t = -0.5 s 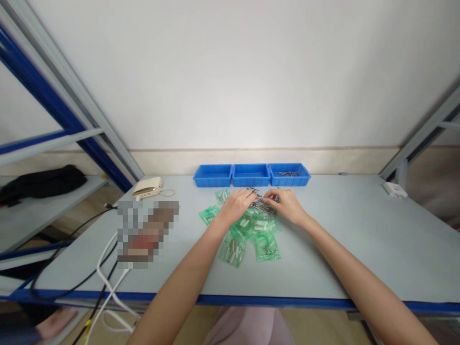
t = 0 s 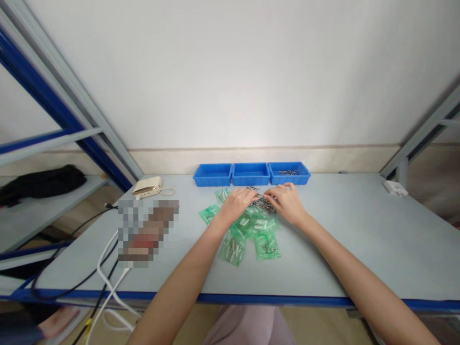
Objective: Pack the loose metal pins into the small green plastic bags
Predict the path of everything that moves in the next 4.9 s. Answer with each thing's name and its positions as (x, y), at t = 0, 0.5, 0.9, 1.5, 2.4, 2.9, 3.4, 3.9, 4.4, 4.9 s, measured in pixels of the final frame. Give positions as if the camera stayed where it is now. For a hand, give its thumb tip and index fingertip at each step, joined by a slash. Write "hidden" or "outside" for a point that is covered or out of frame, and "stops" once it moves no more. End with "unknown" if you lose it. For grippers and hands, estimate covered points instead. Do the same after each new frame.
left hand: (257, 198)/(254, 197) (258, 198)/(254, 198) (258, 199)/(253, 200) (258, 198)/(254, 198) (258, 198)/(251, 201) (251, 191)/(246, 197) (252, 193)/(246, 199) (258, 200)/(256, 193) stops
right hand: (264, 196)/(265, 198) (263, 196)/(263, 199) (263, 197)/(263, 199) (263, 197)/(263, 201) (266, 191)/(265, 194) (280, 181)/(278, 181) (265, 207)/(266, 207) (265, 201)/(265, 203) (264, 199)/(263, 199) (263, 197)/(263, 198)

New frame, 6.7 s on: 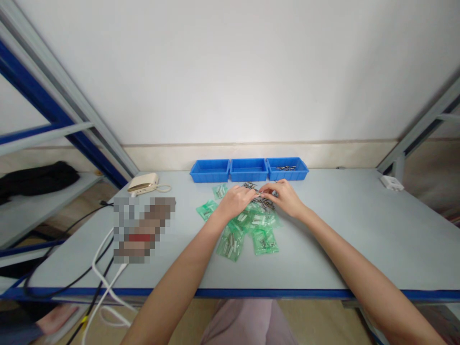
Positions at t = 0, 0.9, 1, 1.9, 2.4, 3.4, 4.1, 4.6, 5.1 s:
left hand: (257, 196)/(251, 198) (250, 188)/(243, 193) (250, 188)/(244, 193) (260, 199)/(258, 192) (257, 195)/(252, 197) stops
right hand: (261, 194)/(259, 195) (269, 191)/(272, 193) (264, 198)/(268, 199) (268, 197)/(266, 197) (264, 194)/(265, 195) (264, 194)/(264, 194) (264, 192)/(264, 196) (264, 194)/(264, 197) (264, 207)/(261, 203)

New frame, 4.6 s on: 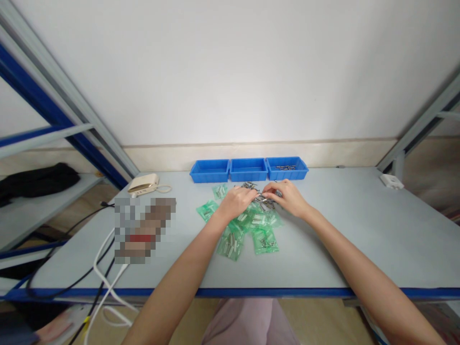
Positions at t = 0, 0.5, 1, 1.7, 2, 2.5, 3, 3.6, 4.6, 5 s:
left hand: (258, 196)/(253, 198) (256, 195)/(251, 197) (257, 196)/(251, 198) (258, 195)/(253, 198) (258, 196)/(253, 197) (258, 196)/(253, 199) (256, 195)/(253, 198) (257, 196)/(252, 198) (249, 188)/(243, 191) (253, 191)/(247, 195)
right hand: (264, 194)/(263, 197) (264, 207)/(261, 203) (262, 204)/(262, 204) (264, 194)/(264, 194) (265, 191)/(264, 195) (264, 193)/(264, 196) (264, 194)/(263, 193) (263, 194)/(262, 194) (271, 182)/(271, 183) (265, 197)/(267, 197)

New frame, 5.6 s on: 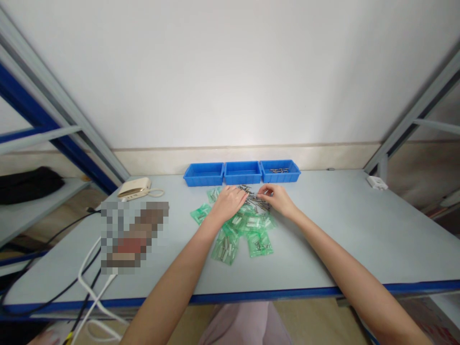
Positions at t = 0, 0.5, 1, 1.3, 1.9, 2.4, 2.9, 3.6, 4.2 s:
left hand: (247, 195)/(242, 199) (250, 197)/(244, 199) (250, 195)/(248, 195) (250, 195)/(248, 196) (251, 196)/(248, 194) (250, 195)/(245, 198) (250, 195)/(246, 197) (251, 196)/(246, 197) (240, 186)/(235, 193)
right hand: (258, 195)/(258, 196) (263, 192)/(260, 193) (255, 191)/(257, 193) (258, 194)/(256, 194) (256, 195)/(257, 196) (257, 195)/(256, 195) (256, 195)/(256, 195) (256, 196)/(256, 197) (265, 182)/(266, 178)

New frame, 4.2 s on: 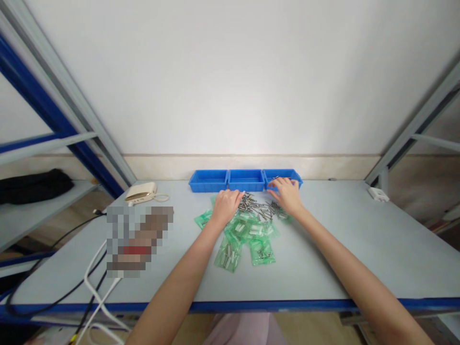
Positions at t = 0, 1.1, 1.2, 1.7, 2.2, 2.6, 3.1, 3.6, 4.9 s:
left hand: (244, 193)/(239, 200) (252, 203)/(250, 204) (252, 203)/(250, 204) (254, 204)/(251, 204) (253, 203)/(250, 204) (254, 203)/(251, 202) (253, 202)/(251, 202) (253, 200)/(248, 205) (245, 196)/(242, 199)
right hand: (268, 189)/(269, 186) (260, 199)/(260, 201) (260, 201)/(260, 202) (260, 202)/(260, 202) (259, 202)/(260, 203) (260, 202)/(260, 204) (259, 203)/(260, 205) (259, 203)/(259, 204) (255, 196)/(256, 198)

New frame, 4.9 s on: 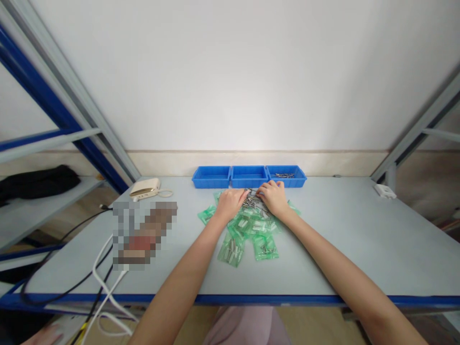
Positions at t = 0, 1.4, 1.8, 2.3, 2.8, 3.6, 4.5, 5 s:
left hand: (248, 192)/(245, 196) (257, 198)/(252, 200) (257, 199)/(253, 200) (257, 199)/(253, 200) (257, 201)/(253, 201) (257, 200)/(250, 203) (250, 194)/(245, 200) (253, 197)/(246, 202)
right hand: (258, 193)/(258, 195) (263, 199)/(262, 199) (263, 198)/(262, 199) (263, 199)/(263, 201) (264, 199)/(263, 202) (263, 201)/(262, 202) (263, 210)/(265, 209) (265, 204)/(265, 205)

